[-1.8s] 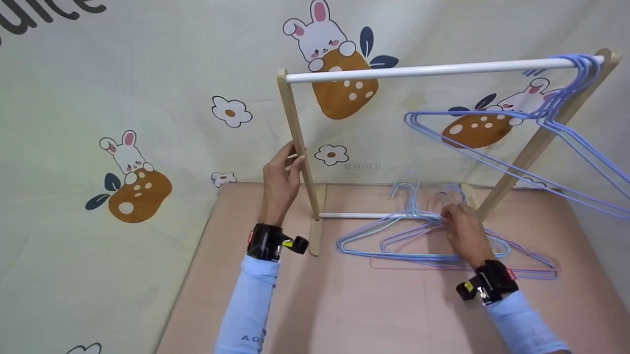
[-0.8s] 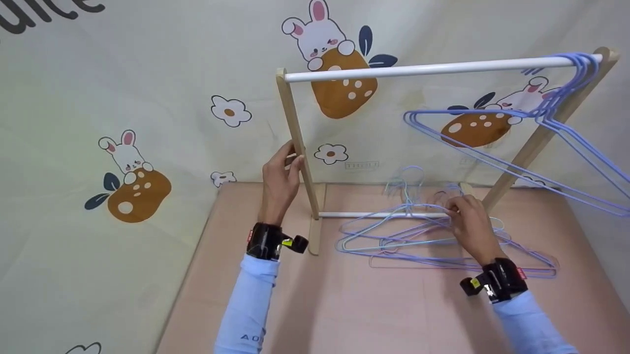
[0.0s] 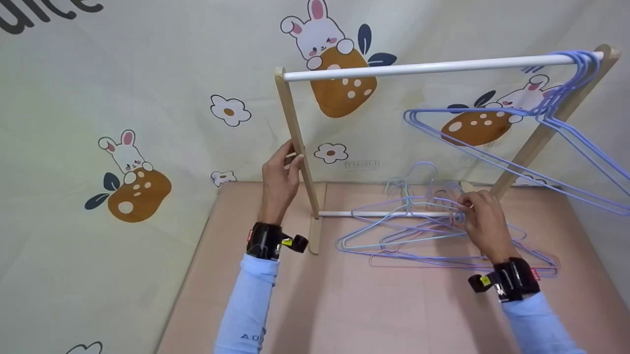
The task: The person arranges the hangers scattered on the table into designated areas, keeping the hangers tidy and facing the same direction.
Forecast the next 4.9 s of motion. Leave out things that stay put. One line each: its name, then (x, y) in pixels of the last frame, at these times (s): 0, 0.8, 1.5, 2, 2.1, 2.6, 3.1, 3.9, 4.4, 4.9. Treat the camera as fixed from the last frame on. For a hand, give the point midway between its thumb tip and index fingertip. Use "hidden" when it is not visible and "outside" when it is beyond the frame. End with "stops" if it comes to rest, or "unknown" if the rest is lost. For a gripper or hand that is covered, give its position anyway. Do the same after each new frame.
blue wire hanger: (433, 219) (434, 220) (434, 217) (430, 226) (429, 228) (424, 233) (432, 219) (451, 206) (461, 200) (473, 193)
left hand: (297, 149) (298, 150) (334, 221) (342, 230) (342, 229) (339, 230) (317, 205) (298, 155) stops
right hand: (457, 208) (459, 210) (459, 212) (448, 223) (445, 225) (442, 228) (456, 216) (481, 205) (493, 199) (505, 195)

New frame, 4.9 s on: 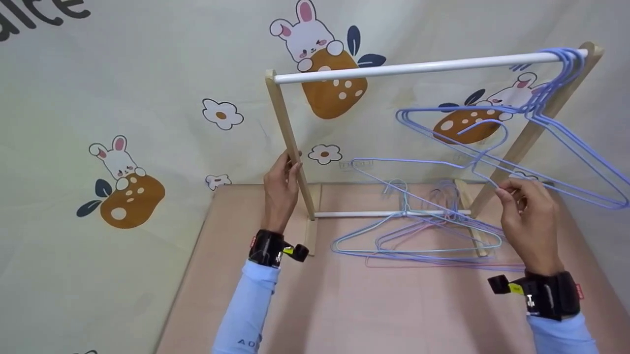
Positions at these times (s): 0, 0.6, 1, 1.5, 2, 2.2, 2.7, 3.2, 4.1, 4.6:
blue wire hanger: (466, 191) (490, 174) (515, 149) (520, 138) (517, 147) (518, 147) (523, 147) (518, 147) stops
right hand: (497, 192) (525, 170) (553, 152) (558, 137) (544, 140) (543, 143) (552, 145) (525, 166) (440, 213) (444, 223)

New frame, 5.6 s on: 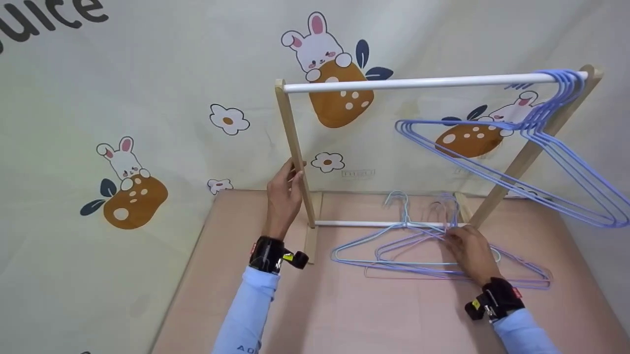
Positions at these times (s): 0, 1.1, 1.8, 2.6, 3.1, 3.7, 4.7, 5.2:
light teal wire hanger: (408, 245) (408, 244) (408, 244) (410, 235) (412, 227) (422, 212) (453, 183) (487, 169)
right hand: (442, 241) (437, 232) (436, 233) (439, 224) (441, 220) (451, 210) (490, 184) (525, 170)

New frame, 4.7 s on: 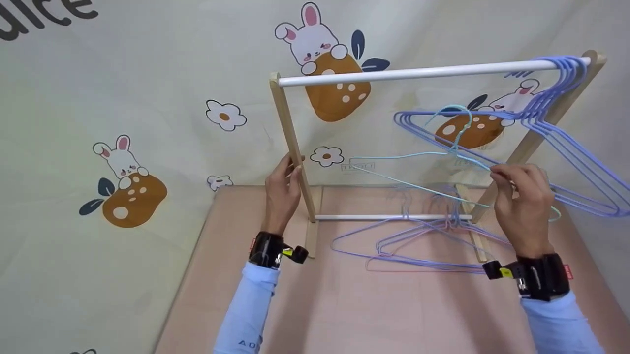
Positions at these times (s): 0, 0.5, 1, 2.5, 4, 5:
light teal wire hanger: (453, 175) (487, 160) (517, 147) (509, 151) stops
right hand: (490, 175) (526, 160) (556, 150) (549, 155) (483, 188) (442, 229)

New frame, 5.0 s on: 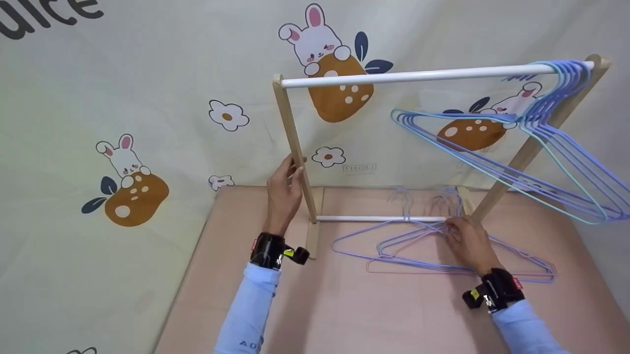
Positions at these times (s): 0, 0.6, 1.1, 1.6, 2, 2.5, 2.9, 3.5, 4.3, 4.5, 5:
blue wire hanger: (408, 241) (408, 241) (408, 241) (408, 240) (409, 240) (408, 235) (404, 226) (403, 218) (408, 206) (412, 199) (420, 189)
right hand: (443, 231) (443, 239) (442, 239) (443, 239) (444, 238) (444, 231) (441, 225) (442, 221) (448, 214) (450, 212) (463, 201)

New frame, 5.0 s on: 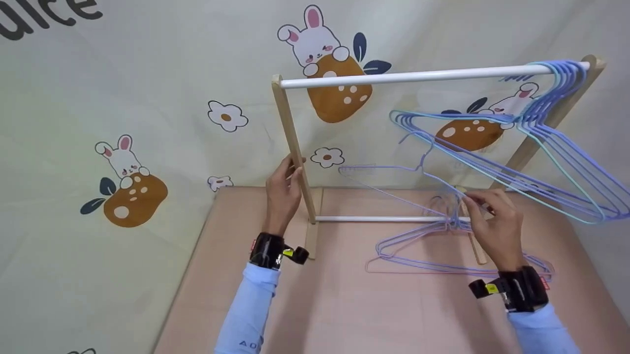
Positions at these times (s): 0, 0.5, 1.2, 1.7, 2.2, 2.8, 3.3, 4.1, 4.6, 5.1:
blue wire hanger: (418, 189) (432, 174) (462, 155) (507, 143) (518, 144) (497, 154) (501, 155) stops
right hand: (462, 201) (478, 189) (510, 171) (543, 161) (551, 162) (540, 168) (550, 171) (538, 188) (478, 219) (466, 233)

